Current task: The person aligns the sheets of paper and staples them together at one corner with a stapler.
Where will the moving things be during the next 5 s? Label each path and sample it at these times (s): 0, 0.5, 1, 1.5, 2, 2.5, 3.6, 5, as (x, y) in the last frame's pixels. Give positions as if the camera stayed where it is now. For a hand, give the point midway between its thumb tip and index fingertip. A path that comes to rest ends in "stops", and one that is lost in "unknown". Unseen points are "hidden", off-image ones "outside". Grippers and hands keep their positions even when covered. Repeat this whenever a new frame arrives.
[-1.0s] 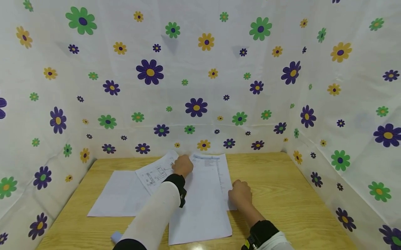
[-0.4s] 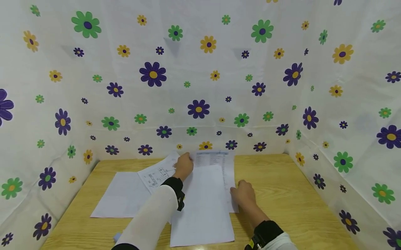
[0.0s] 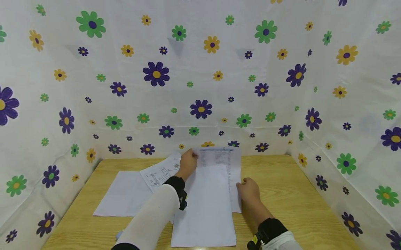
paper sheet with printed table: (231, 170) (232, 170) (230, 164) (231, 155) (231, 145) (228, 143) (210, 156) (204, 182)
left hand: (191, 154) (193, 148) (197, 142) (199, 137) (199, 130) (200, 131) (182, 149) (175, 171)
right hand: (233, 178) (235, 172) (241, 164) (246, 158) (248, 154) (243, 153) (225, 163) (219, 174)

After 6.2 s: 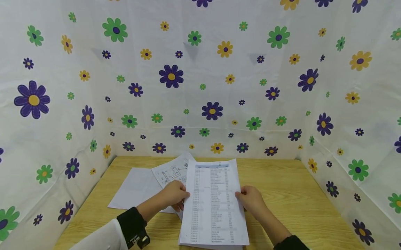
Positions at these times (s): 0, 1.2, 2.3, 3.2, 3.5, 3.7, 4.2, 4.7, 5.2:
paper sheet with printed table: (214, 200) (211, 208) (211, 208) (210, 208) (197, 209) stops
left hand: (184, 191) (183, 198) (183, 198) (181, 198) (177, 195) (170, 191) (158, 189) (157, 184) (156, 182)
right hand: (228, 189) (228, 200) (229, 201) (229, 198) (225, 193) (221, 188) (206, 169) (194, 168) (191, 171)

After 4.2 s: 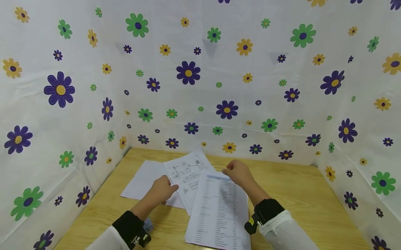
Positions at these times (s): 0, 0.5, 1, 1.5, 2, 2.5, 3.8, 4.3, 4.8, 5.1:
paper sheet with technical drawing: (191, 178) (191, 178) (190, 177) (191, 178) (190, 181) (190, 177) (191, 158) (194, 152) (201, 150) (206, 149)
left hand: (169, 183) (169, 178) (168, 177) (172, 176) (168, 181) (168, 178) (165, 153) (167, 148) (171, 144) (174, 144)
right hand: (217, 168) (205, 166) (201, 168) (202, 166) (203, 166) (205, 166) (210, 151) (214, 147) (222, 144) (227, 147)

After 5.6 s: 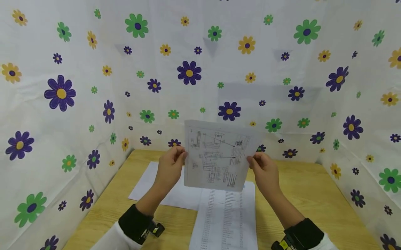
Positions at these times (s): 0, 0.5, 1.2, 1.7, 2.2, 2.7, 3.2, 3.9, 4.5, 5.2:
paper sheet with technical drawing: (219, 157) (220, 182) (231, 204) (229, 211) (231, 212) (231, 213) (231, 215) (234, 214) (232, 214) (216, 222)
left hand: (182, 152) (188, 166) (192, 183) (193, 192) (195, 194) (195, 194) (195, 197) (197, 197) (197, 198) (181, 195)
right hand: (239, 157) (244, 171) (246, 189) (244, 197) (244, 199) (244, 202) (245, 204) (246, 199) (247, 199) (232, 182)

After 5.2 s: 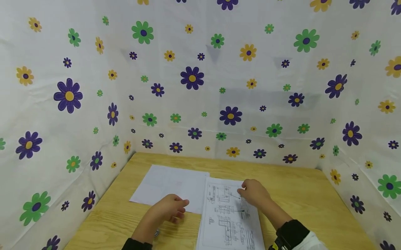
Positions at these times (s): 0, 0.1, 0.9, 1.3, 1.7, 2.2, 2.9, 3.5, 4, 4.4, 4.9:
blank-backed white paper sheet: (172, 187) (172, 187) (172, 187) (172, 187) (169, 188) (169, 189) (166, 187) (162, 187) (159, 184) (161, 177) (169, 169)
left hand: (182, 197) (178, 198) (170, 197) (165, 198) (163, 200) (165, 199) (168, 192) (167, 193) (164, 194) (161, 195) (158, 193)
right hand: (233, 185) (228, 183) (197, 180) (191, 172) (189, 175) (188, 175) (190, 174) (187, 174) (184, 173) (188, 168) (196, 166)

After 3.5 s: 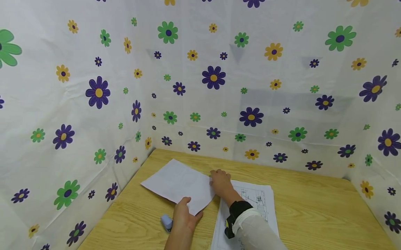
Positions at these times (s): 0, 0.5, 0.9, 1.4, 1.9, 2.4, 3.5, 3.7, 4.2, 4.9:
blank-backed white paper sheet: (181, 185) (178, 181) (180, 174) (187, 167) (196, 167) (213, 172) (237, 183) (241, 184) (246, 193) (246, 198)
left hand: (184, 191) (181, 192) (178, 192) (175, 190) (178, 188) (188, 189) (203, 174) (207, 174) (214, 181) (214, 186)
right hand: (204, 173) (201, 172) (205, 168) (213, 167) (216, 164) (227, 162) (250, 175) (254, 177) (262, 188) (263, 196)

